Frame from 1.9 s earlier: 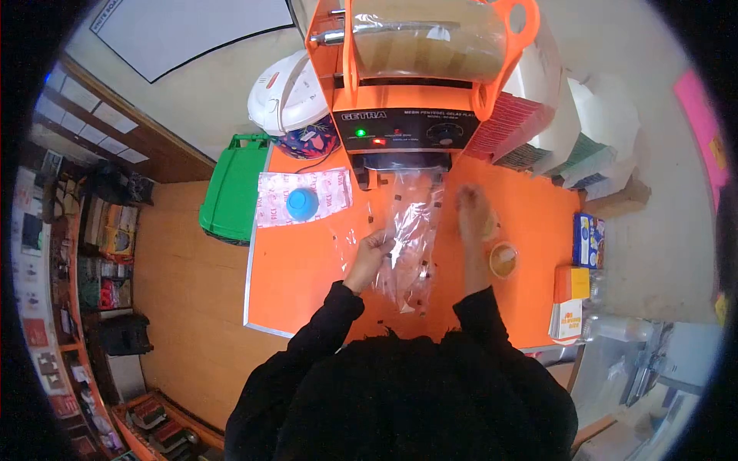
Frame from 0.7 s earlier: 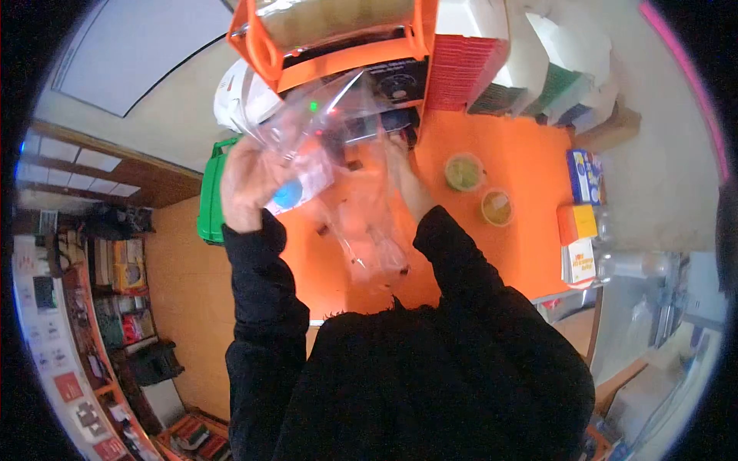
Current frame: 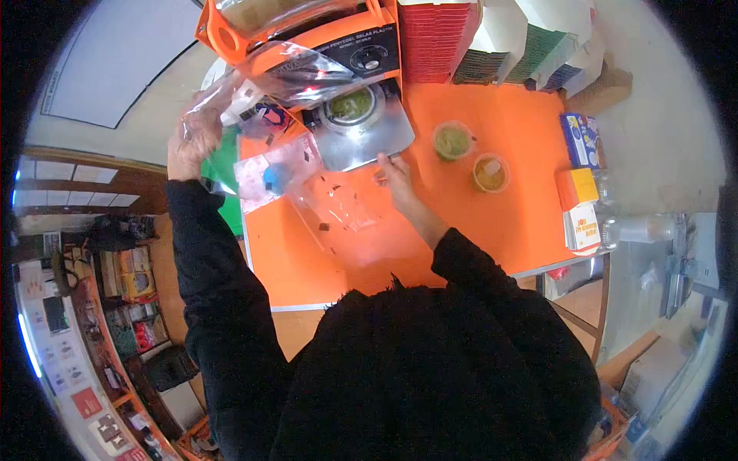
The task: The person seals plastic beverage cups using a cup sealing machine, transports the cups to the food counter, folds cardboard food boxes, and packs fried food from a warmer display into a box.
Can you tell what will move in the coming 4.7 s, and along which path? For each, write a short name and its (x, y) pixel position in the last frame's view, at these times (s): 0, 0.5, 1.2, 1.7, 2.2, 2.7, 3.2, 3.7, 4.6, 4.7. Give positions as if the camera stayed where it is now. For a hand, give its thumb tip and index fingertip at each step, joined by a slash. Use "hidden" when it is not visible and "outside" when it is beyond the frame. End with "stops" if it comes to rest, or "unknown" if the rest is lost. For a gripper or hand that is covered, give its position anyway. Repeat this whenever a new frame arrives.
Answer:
plastic cup of green drink: (349, 106) (349, 106) (319, 126) (310, 124) (310, 111) (450, 205) (459, 208) (437, 207) stops
plastic cup of amber drink: (490, 173) (490, 173) (490, 173) (490, 173) (490, 173) (490, 173) (490, 173) (487, 168) (344, 127) (343, 127)
clear plastic sealing film strip: (259, 92) (259, 122) (304, 166) (304, 169) (287, 163) (286, 166) (283, 154) (259, 120) (276, 186) (301, 205)
sliding metal cup tray: (360, 127) (368, 149) stops
left hand: (193, 97)/(203, 97) (210, 119)/(228, 107) (316, 175)/(327, 177) (335, 154)/(349, 149) (317, 170)/(323, 163) (325, 194)/(308, 168) (272, 170)/(269, 152) (243, 136)/(249, 123) (276, 186)/(271, 174) (332, 215)/(330, 201)
right hand: (382, 154)/(376, 156) (396, 183)/(389, 181) (350, 148)/(343, 106) (350, 149)/(335, 99) (396, 156)/(379, 85) (450, 224)/(460, 193) (461, 210)/(469, 192) (480, 178)/(487, 147) (343, 147)/(344, 105) (345, 145)/(347, 109)

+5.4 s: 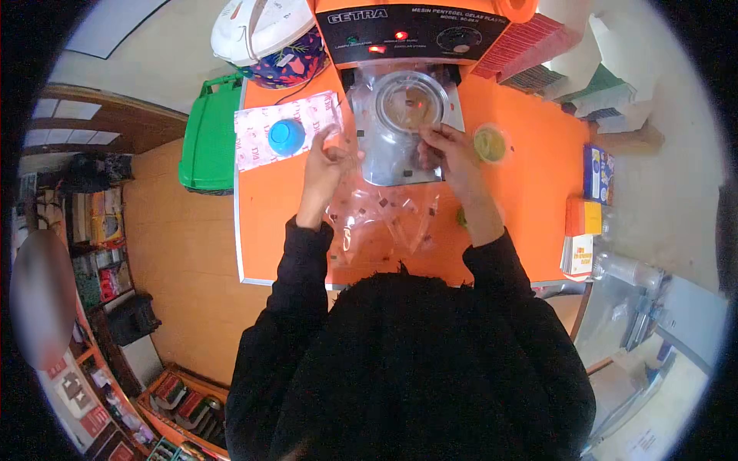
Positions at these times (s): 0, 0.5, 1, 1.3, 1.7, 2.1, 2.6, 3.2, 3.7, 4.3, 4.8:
clear plastic sealing film strip: (386, 190) (393, 190) (410, 202) (416, 195) (418, 183) (417, 181) (433, 184) (429, 206) (432, 215) (426, 202) (426, 185)
sliding metal cup tray: (407, 129) (407, 129) (409, 126) (407, 102) (404, 78) stops
left hand: (364, 154)/(333, 126) (376, 164)/(391, 150) (396, 199)/(404, 159) (409, 208)/(413, 171) (422, 209)/(422, 180) (421, 215)/(424, 187) (422, 230)/(429, 207) (435, 296)/(442, 265) (377, 150)/(394, 137) (420, 198)/(418, 174) (428, 215)/(427, 201)
right hand: (425, 134)/(420, 133) (426, 169)/(413, 166) (415, 196)/(407, 194) (427, 147)/(419, 141) (406, 78)/(400, 71) (416, 80)/(406, 77) (433, 105)/(426, 116) (453, 157)/(445, 169) (456, 209)/(455, 220) (456, 228)/(447, 232) unknown

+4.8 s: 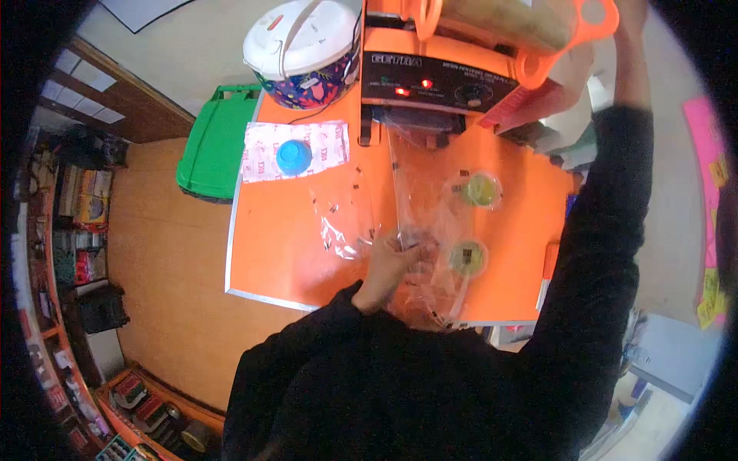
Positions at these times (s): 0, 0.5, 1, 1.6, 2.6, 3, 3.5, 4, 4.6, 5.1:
clear plastic sealing film strip: (429, 219) (427, 214) (424, 215) (422, 214) (419, 246) (417, 244) (419, 246) (419, 229) (424, 214) (412, 210)
sealer lever with black grip: hidden hidden hidden (636, 133) (595, 172) (598, 178) (599, 176) (617, 153) stops
left hand: (429, 245)/(428, 234) (424, 244)/(427, 233) (419, 234)/(419, 223) (415, 234)/(414, 211) (409, 257)/(405, 224) (403, 255)/(407, 230) (407, 259)/(411, 236) (406, 261)/(414, 244) (409, 256)/(416, 238) (389, 241)/(391, 211)

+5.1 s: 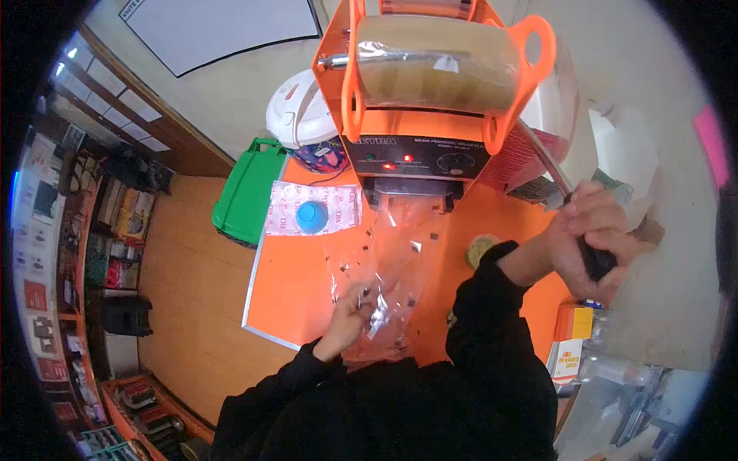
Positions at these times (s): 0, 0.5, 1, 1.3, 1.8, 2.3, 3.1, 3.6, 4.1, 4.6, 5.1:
plastic cup of amber drink: hidden hidden hidden hidden hidden (401, 250) (401, 250) (395, 219) (391, 213) (405, 219) (474, 265)
clear plastic sealing film strip: (394, 277) (423, 181) (424, 190) (364, 227) (336, 209) (317, 210) (317, 208) (335, 248) (334, 238) (339, 233) (331, 245)
sliding metal cup tray: (412, 188) (412, 188) (412, 188) (412, 188) (416, 185) (415, 208) (412, 238) stops
left hand: (370, 303)/(375, 277) (396, 162)/(403, 116) (388, 179)/(396, 124) (337, 239)/(354, 180) (275, 200)/(301, 171) (273, 162)/(300, 134) (277, 187)/(288, 183) (364, 269)/(365, 269) (376, 220)/(391, 220) (351, 236)/(357, 216) (322, 253)/(333, 242)
right hand: (621, 276)/(597, 232) (636, 267)/(608, 225) outside (570, 171)/(561, 172) (422, 189)/(415, 191) (421, 230)/(419, 228) (411, 267)/(424, 255) (402, 235)/(419, 203) (400, 229)/(414, 192) (414, 228)/(428, 188) (476, 279)/(503, 239)

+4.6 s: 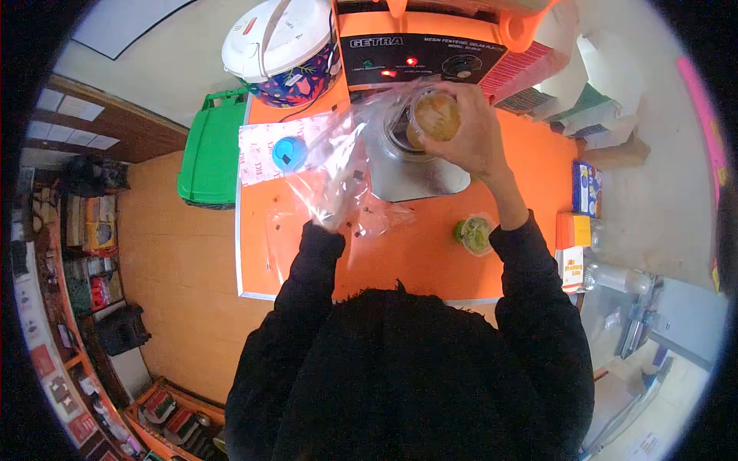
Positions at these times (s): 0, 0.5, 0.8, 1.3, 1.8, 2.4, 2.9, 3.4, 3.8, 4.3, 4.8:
plastic cup of green drink: (475, 233) (475, 233) (475, 233) (478, 240) (454, 241) (454, 241) (467, 242) (378, 278) (219, 421) (188, 457) outside
plastic cup of green drink: (485, 164) (485, 164) (485, 164) (485, 164) (485, 164) (485, 164) (480, 161) (467, 211) (258, 382) (172, 427) (153, 443)
plastic cup of amber drink: (435, 118) (505, 168) (529, 212) (514, 223) (506, 231) stops
clear plastic sealing film strip: (329, 161) (322, 176) (348, 190) (348, 190) (339, 167) (329, 154) (351, 191) stops
sliding metal cup tray: (415, 156) (415, 156) (415, 156) (415, 156) (414, 139) (401, 96) (393, 108) stops
left hand: (350, 157)/(350, 137) (319, 183)/(328, 170) (424, 277)/(430, 256) (479, 260)/(491, 227) (375, 183)/(339, 157) (337, 157)/(329, 147) (464, 263)/(485, 232) (384, 312)/(371, 272) (226, 449)/(189, 440) outside outside
right hand: (432, 134)/(444, 88) (504, 182)/(529, 138) (520, 222)/(541, 196) (511, 230)/(531, 204) (442, 166)/(437, 171) (421, 108)/(423, 119) (477, 177)/(484, 142) (473, 229)/(462, 184) (276, 389)/(228, 373) (173, 427)/(162, 425) (152, 440)/(151, 444)

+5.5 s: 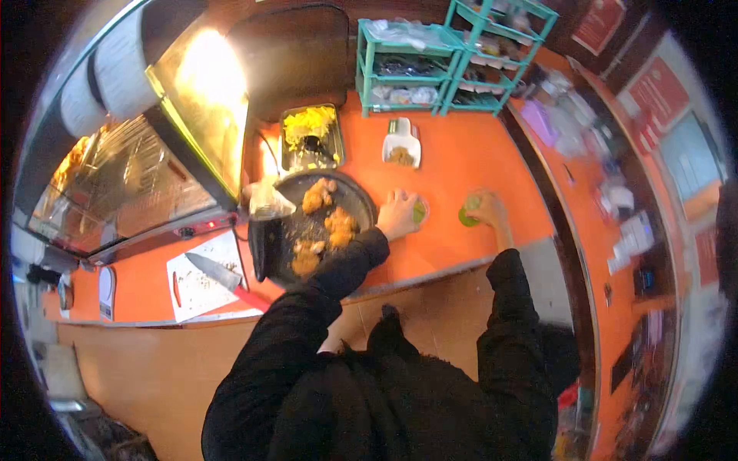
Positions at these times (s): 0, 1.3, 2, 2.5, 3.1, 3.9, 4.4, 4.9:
left hand: (417, 225)/(415, 198) outside outside unknown
right hand: (469, 216)/(473, 189) outside/(159, 460) unknown

